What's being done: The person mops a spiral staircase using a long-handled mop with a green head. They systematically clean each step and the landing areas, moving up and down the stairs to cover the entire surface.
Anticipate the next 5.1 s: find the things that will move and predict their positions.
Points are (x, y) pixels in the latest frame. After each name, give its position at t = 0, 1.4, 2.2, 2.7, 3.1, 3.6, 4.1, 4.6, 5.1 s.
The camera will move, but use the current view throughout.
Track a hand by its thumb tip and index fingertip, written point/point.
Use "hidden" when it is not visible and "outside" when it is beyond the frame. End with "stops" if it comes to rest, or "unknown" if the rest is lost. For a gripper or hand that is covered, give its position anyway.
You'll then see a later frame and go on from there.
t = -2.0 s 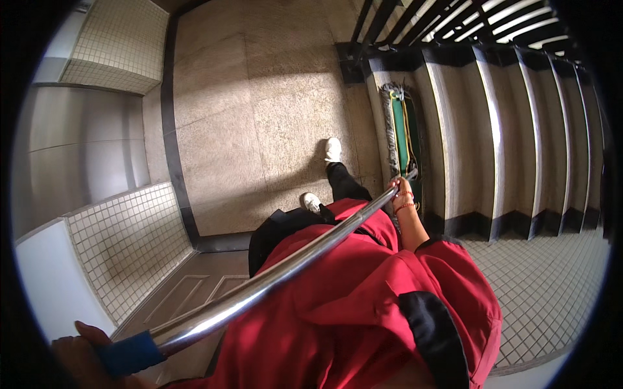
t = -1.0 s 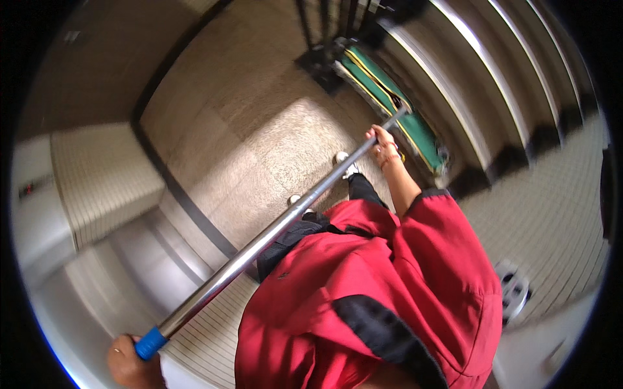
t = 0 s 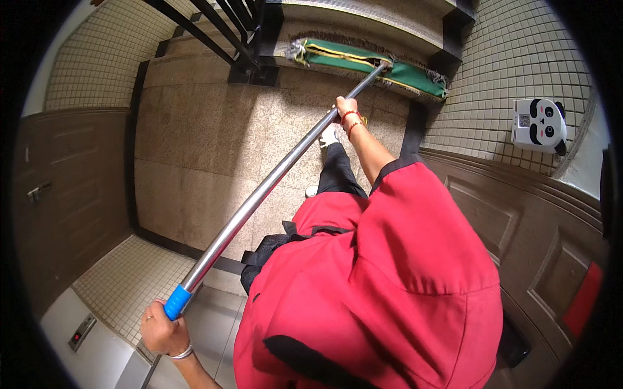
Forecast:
long-handled mop with green head: (383, 66) (215, 93) (265, 122) (387, 142) (374, 159) (216, 156) (251, 185) (352, 249) (284, 265)
left hand: (163, 311)/(163, 308) (29, 126)/(28, 133) (58, 131)/(56, 132) (156, 90)/(156, 88) (147, 167)/(143, 159) (48, 161)/(48, 157) (68, 184)/(67, 179) (179, 262)/(174, 254) (123, 249)/(126, 242)
right hand: (339, 99)/(337, 104) (234, 124)/(231, 125) (189, 130)/(186, 130) (328, 134)/(324, 135) (315, 161)/(315, 166) (146, 145)/(143, 147) (166, 167)/(164, 170) (300, 221)/(295, 222) (235, 224)/(239, 228)

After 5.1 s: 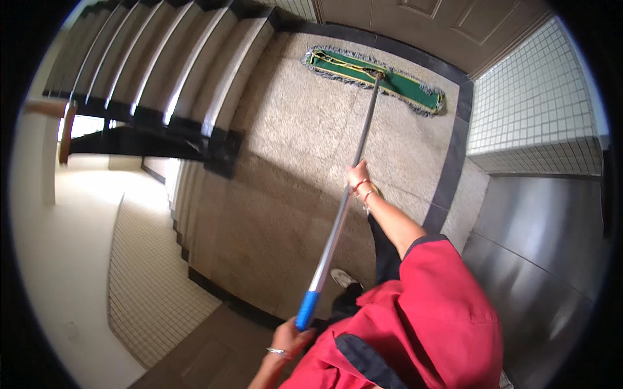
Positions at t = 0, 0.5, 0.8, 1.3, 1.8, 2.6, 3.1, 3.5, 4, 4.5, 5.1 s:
long-handled mop with green head: (379, 77) (376, 209) (390, 171) (445, 66) (451, 89) (404, 257) (442, 221) (456, 234) (404, 312) (375, 331) (322, 287)
left hand: (312, 330)/(307, 321) outside outside (449, 281)/(447, 280) (415, 315)/(414, 310) outside outside outside (190, 381)/(192, 376) outside/(143, 385) (89, 340)/(91, 337)
right hand: (351, 166)/(358, 164) (309, 321)/(311, 322) (333, 295)/(334, 297) (427, 132)/(429, 137) (421, 170)/(428, 166) (315, 337)/(316, 338) (333, 310)/(332, 313) (390, 261)/(389, 263) (333, 299)/(331, 304) (294, 312)/(292, 315) (234, 261)/(231, 264)

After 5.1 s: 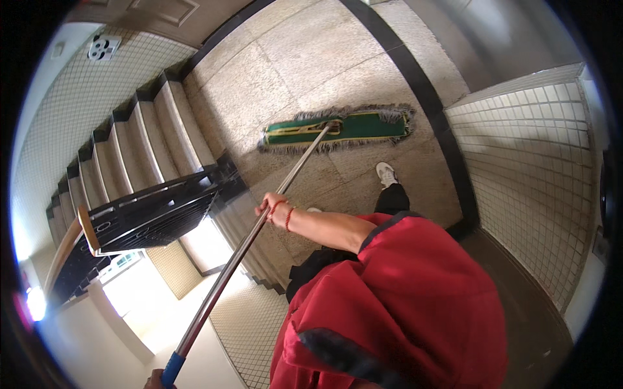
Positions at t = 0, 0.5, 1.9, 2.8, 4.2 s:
long-handled mop with green head: (329, 127) (295, 119) (396, 179) (389, 240) (420, 265)
left hand: (166, 381)/(166, 375) (231, 332)/(229, 323) (215, 359)/(213, 354) (228, 364)/(228, 356) (271, 361)/(267, 353)
right hand: (265, 201)/(264, 204) (284, 183)/(283, 182) (316, 231)/(316, 236) (328, 263)/(332, 266) (373, 265)/(375, 269)

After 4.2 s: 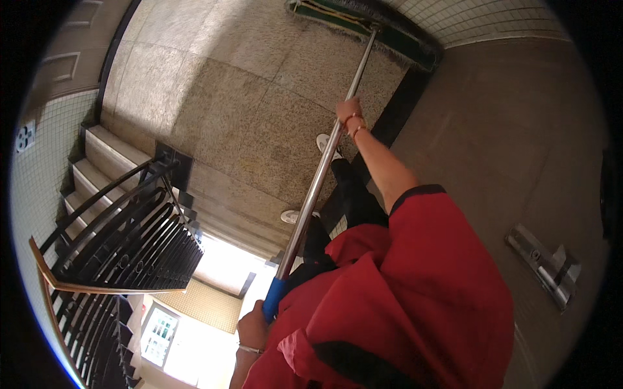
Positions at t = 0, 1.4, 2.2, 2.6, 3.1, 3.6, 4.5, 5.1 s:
long-handled mop with green head: (374, 32) (164, 143) (179, 274) (190, 320) (169, 287) (154, 295) (219, 319) (217, 262)
left hand: (273, 317)/(261, 305) (224, 357)/(219, 353) (253, 386)/(249, 382) outside outside outside (202, 382)/(205, 384) unknown
right hand: (342, 112)/(348, 114) (222, 180)/(223, 183) (234, 243)/(239, 250) (235, 286)/(239, 288) (221, 267)/(221, 270) (193, 268)/(193, 272) (241, 262)/(243, 265) (212, 284)/(213, 288)

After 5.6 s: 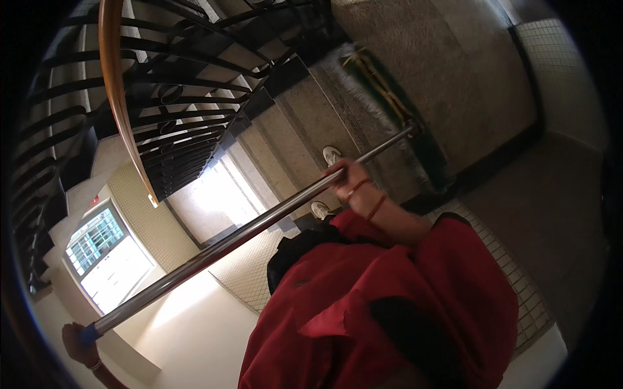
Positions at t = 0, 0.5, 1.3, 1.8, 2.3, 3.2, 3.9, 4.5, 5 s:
long-handled mop with green head: (409, 130) (422, 142) (386, 198) (427, 154) (496, 112) (503, 160) (431, 213) (422, 262) (399, 258)
left hand: (71, 325)/(72, 328) (139, 294)/(143, 304) (169, 325)/(166, 334) (208, 306)/(203, 314) (319, 219)/(304, 222) (314, 256)/(311, 246) (183, 311)/(182, 310) (156, 353)/(154, 358) (181, 305)/(176, 309)
right hand: (339, 161)/(337, 164) (405, 128)/(402, 131) (334, 196)/(333, 200) (340, 192)/(346, 189) (419, 117)/(418, 122) (439, 157)/(455, 159) (376, 187)/(376, 191) (403, 195)/(400, 200) (355, 224)/(353, 227)

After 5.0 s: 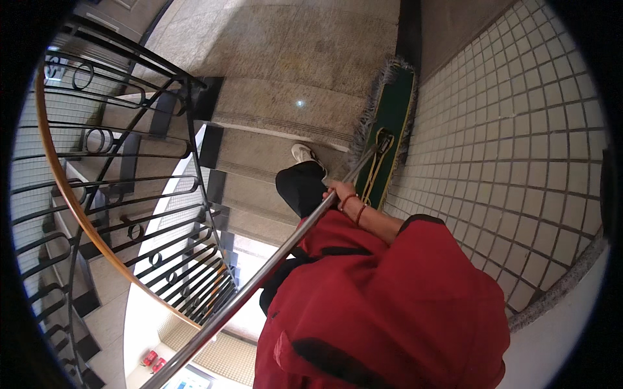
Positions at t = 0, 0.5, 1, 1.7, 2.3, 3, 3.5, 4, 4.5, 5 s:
long-handled mop with green head: (381, 143) (372, 113) (383, 48) outside (383, 29) (344, 84) (304, 130) (260, 115) (227, 134) (265, 169)
left hand: (154, 363)/(153, 370) (183, 385)/outside (197, 324)/(199, 326) (350, 128)/(340, 136) (284, 324)/(280, 322) outside outside (179, 336)/(174, 341) (164, 343)/(160, 345) (220, 362)/(220, 366)
right hand: (332, 182)/(333, 186) (343, 164)/(343, 167) (363, 97)/(364, 97) (369, 55)/(374, 56) (351, 106)/(348, 113) (347, 116)/(343, 121) (336, 106)/(335, 112) (326, 110)/(327, 113) (295, 145)/(296, 149) (295, 175)/(297, 181)

